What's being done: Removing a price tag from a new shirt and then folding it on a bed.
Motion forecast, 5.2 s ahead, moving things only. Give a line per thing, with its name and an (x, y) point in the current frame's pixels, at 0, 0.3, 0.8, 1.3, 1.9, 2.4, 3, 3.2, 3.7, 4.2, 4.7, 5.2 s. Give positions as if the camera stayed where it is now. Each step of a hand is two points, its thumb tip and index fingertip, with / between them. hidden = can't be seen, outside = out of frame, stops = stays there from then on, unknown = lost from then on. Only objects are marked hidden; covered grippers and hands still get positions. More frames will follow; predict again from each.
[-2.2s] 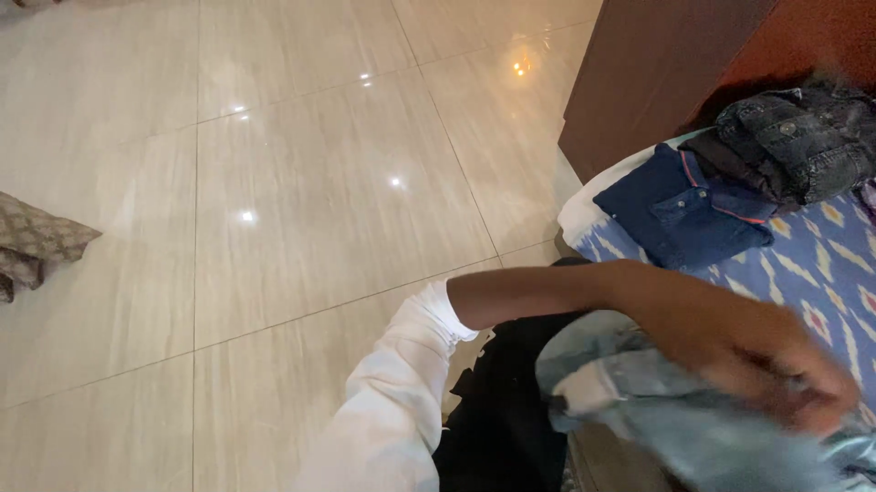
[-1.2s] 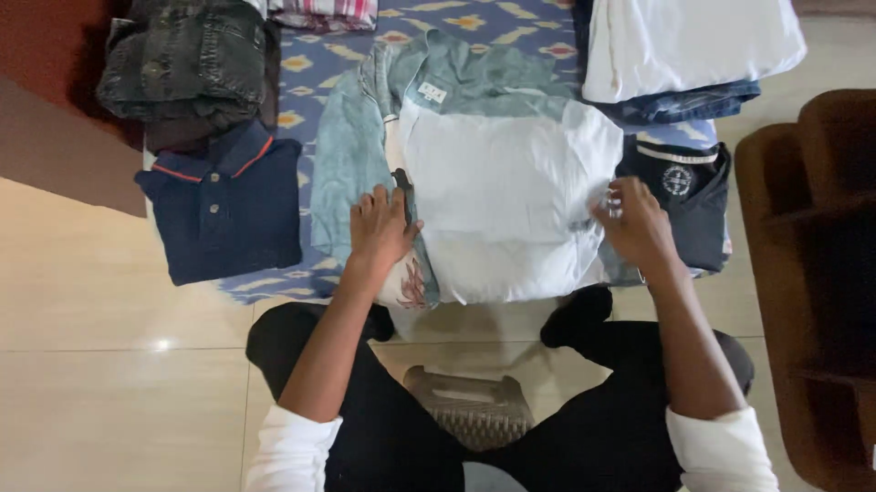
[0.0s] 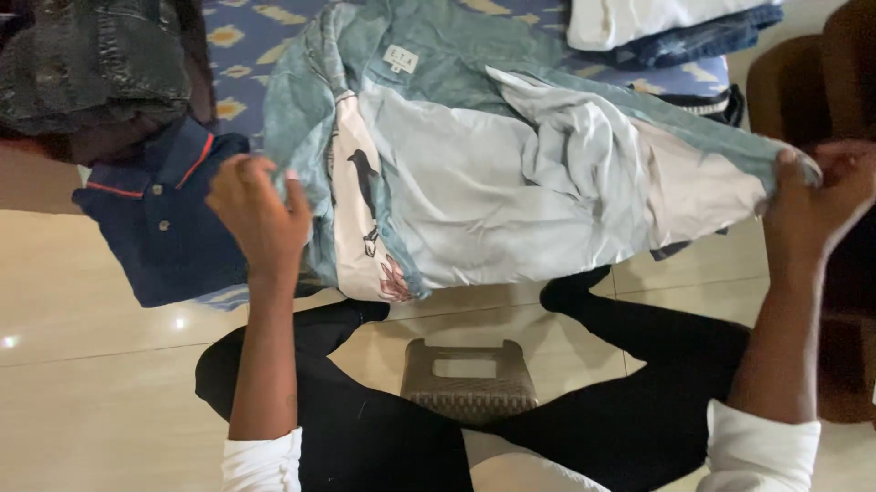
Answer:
teal and white printed shirt: (486, 164) (481, 159) (417, 181) (412, 180) (442, 197) (371, 174) (424, 162) (429, 162) (447, 170) (484, 172) (457, 161) (452, 159)
left hand: (295, 172)/(278, 167) (416, 224)/(381, 212) (379, 216)/(364, 212) (410, 205)/(404, 169) (398, 158)/(407, 117) (397, 148)/(375, 113) (407, 138)/(381, 90) (443, 127)/(421, 75) (423, 149)/(416, 124) (380, 188)/(365, 198) (442, 274)/(403, 270) (433, 301)/(414, 299)
right hand: (790, 172)/(815, 170) (697, 188)/(711, 165) (541, 384)/(537, 363) (621, 278)/(602, 265) (550, 408)/(545, 414) (487, 324)/(491, 311) (627, 96)/(627, 108) (625, 48)/(635, 50) (519, 248)/(553, 158) (750, 184)/(749, 172) (509, 272)/(528, 246) (515, 277)/(531, 290)

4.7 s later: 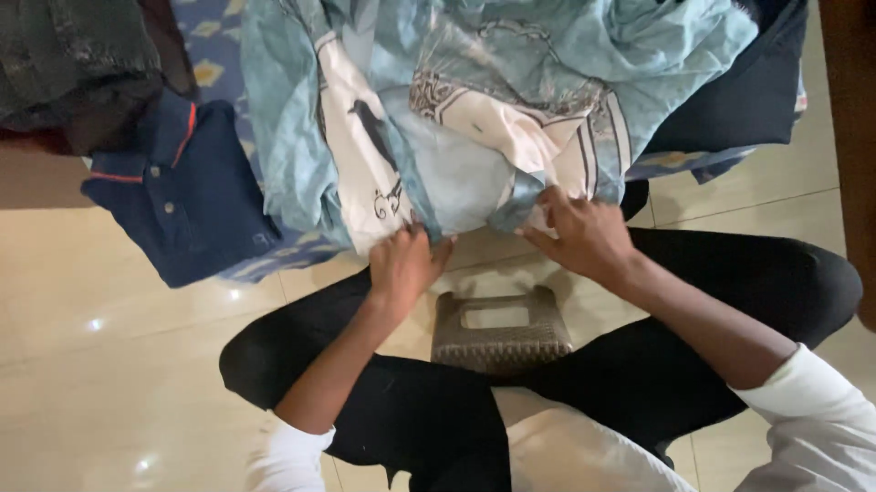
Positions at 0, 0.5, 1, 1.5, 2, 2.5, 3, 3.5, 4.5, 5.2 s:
teal and white printed shirt: (458, 109) (453, 108) (441, 98) (437, 110) (430, 89) (426, 93) (429, 85) (441, 82) (454, 83) (443, 81)
left hand: (452, 237)/(412, 235) (446, 265)/(427, 264) (414, 185)/(403, 187) (377, 62)/(332, 31) outside (368, 84)/(352, 77) (383, 102)/(367, 101) (417, 95)/(405, 96) (451, 101)/(445, 100) (447, 100)/(438, 101)
right hand: (523, 231)/(545, 200) (530, 235)/(550, 248) (483, 160)/(505, 153) (484, 56)/(491, 48) outside (483, 2)/outside (455, 92)/(479, 98) (487, 78)/(496, 86) (478, 81)/(480, 73) (472, 77)/(477, 67)

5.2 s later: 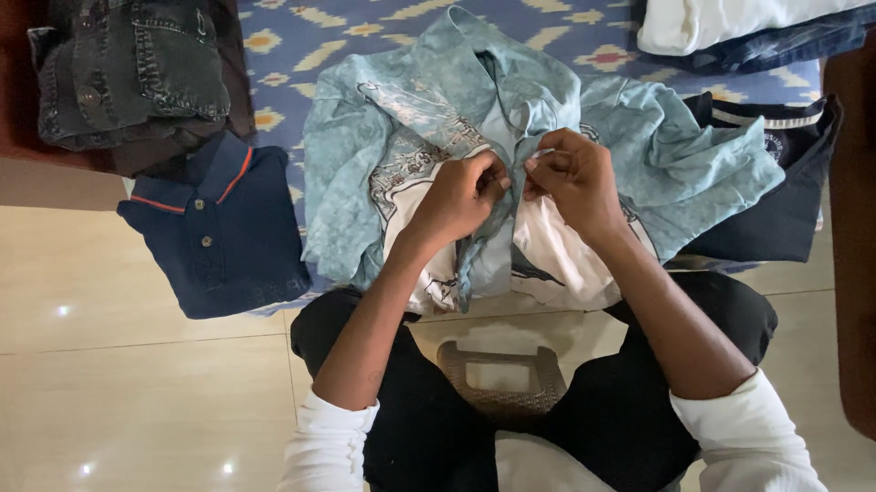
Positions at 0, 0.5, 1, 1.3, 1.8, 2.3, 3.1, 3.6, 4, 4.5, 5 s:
left hand: (505, 182)/(497, 180) (507, 177)/(497, 175) (499, 180)/(499, 179) (504, 169)/(500, 186) (503, 169)/(496, 177) (508, 177)/(491, 175) (480, 144)/(481, 126) (465, 168)/(468, 133) (475, 188)/(473, 131) (474, 178)/(455, 141) (479, 112)/(461, 93)
right hand: (530, 164)/(536, 155) (533, 176)/(534, 154) (517, 187)/(517, 165) (513, 185)/(514, 167) (511, 190)/(510, 166) (521, 187)/(513, 186) (582, 147)/(574, 138) (547, 168)/(585, 184) (564, 165)/(582, 163) (562, 125)/(603, 93) (530, 137)/(560, 152)

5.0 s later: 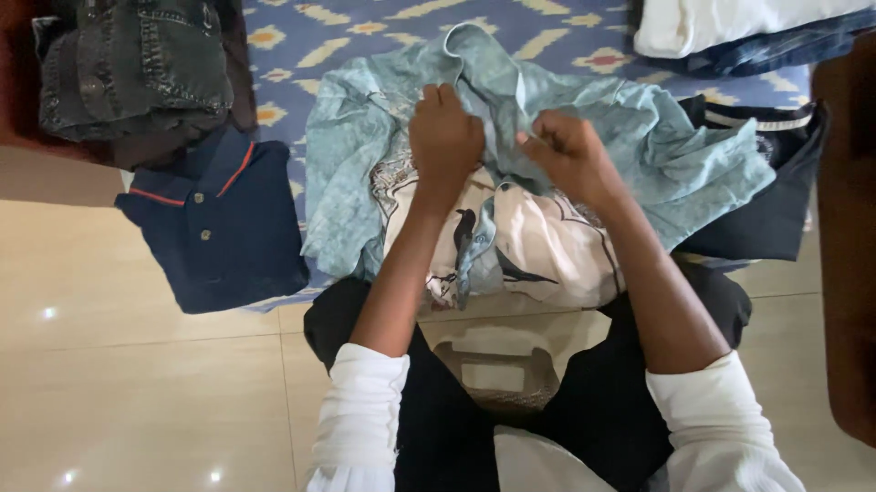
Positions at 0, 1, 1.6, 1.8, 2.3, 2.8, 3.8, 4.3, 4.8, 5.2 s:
teal and white printed shirt: (495, 175) (487, 197) (489, 207) (492, 204) (491, 203) (500, 194) (484, 186) (486, 188) (491, 182) (484, 182)
left hand: (470, 115)/(452, 97) (393, 111)/(391, 95) (433, 101)/(436, 105) (421, 105)/(401, 90) (431, 160)/(409, 134) (393, 115)/(393, 100) (392, 143)/(408, 108) (400, 131)/(409, 119) (393, 120)/(389, 113) (392, 122)/(394, 104)
right hand: (520, 138)/(549, 153) (550, 133)/(570, 144) (555, 107)/(546, 114) (552, 107)/(550, 104) (554, 152)/(575, 126) (614, 81)/(619, 86) (550, 157)/(540, 102) (574, 136)/(557, 129) (583, 92)/(597, 96) (569, 99)/(599, 66)

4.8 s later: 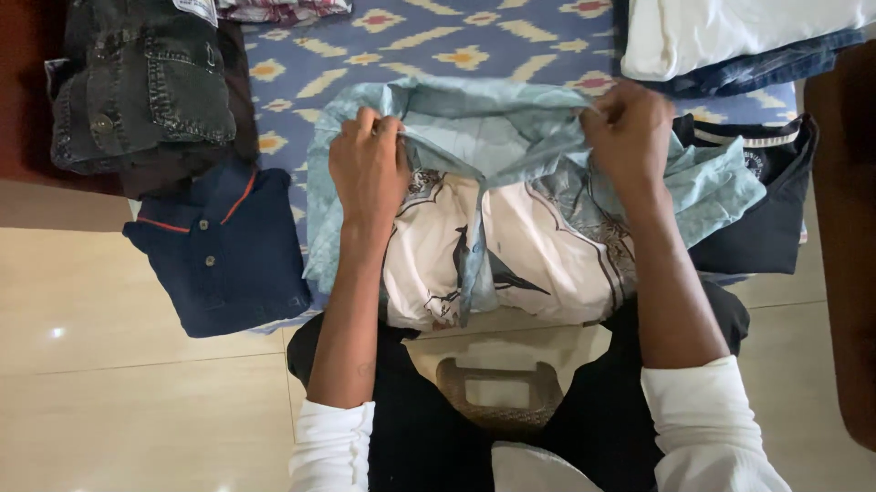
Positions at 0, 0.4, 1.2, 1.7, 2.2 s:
left hand: (401, 139)/(397, 132) (400, 140)/(401, 123) (399, 144)/(404, 129) (419, 125)/(409, 113) (393, 139)/(396, 137)
right hand: (585, 112)/(599, 116) (571, 118)/(601, 87) (574, 79)/(581, 90) (570, 135)/(557, 119) (555, 140)/(575, 118)

